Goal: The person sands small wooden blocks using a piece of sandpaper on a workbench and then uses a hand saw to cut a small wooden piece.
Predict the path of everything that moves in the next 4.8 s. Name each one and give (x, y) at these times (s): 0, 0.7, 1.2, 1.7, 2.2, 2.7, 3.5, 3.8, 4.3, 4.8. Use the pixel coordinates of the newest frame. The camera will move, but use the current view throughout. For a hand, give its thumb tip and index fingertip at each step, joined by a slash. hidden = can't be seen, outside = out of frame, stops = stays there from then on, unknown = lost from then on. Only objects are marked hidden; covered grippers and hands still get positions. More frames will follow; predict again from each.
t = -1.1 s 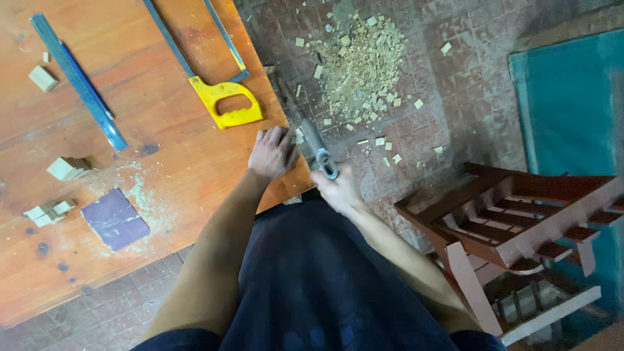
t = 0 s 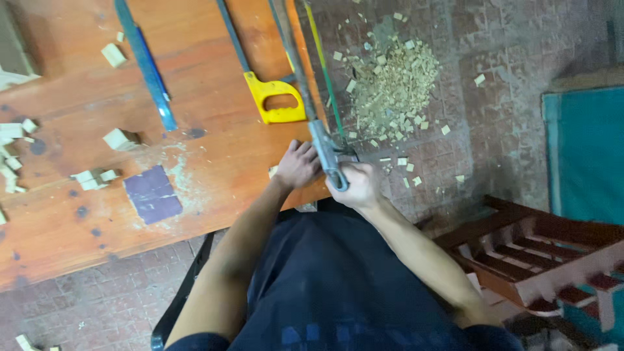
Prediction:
hacksaw with grey handle: (314, 88) (178, 60) (186, 70) (251, 119) stops
flat pale wooden strip: (291, 167) (251, 178) (254, 175) stops
small cut wooden piece: hidden hidden hidden hidden hidden hidden hidden hidden (333, 161) (369, 154)
left hand: (323, 166)/(316, 162) (261, 186)/(255, 180) (265, 194)/(259, 183) (356, 238)/(353, 231) (379, 230)/(374, 223) (353, 192)/(350, 193) (326, 163)/(326, 153) (323, 162)/(322, 160) (336, 162)/(335, 161) (368, 155)/(368, 150)
right hand: (328, 172)/(340, 183) (219, 140)/(220, 135) (224, 151)/(218, 139) (394, 198)/(392, 194) (410, 208)/(407, 205) (373, 183)/(371, 181) (356, 175)/(355, 173) (358, 177)/(357, 175) (354, 172)/(354, 170) (369, 157)/(370, 152)

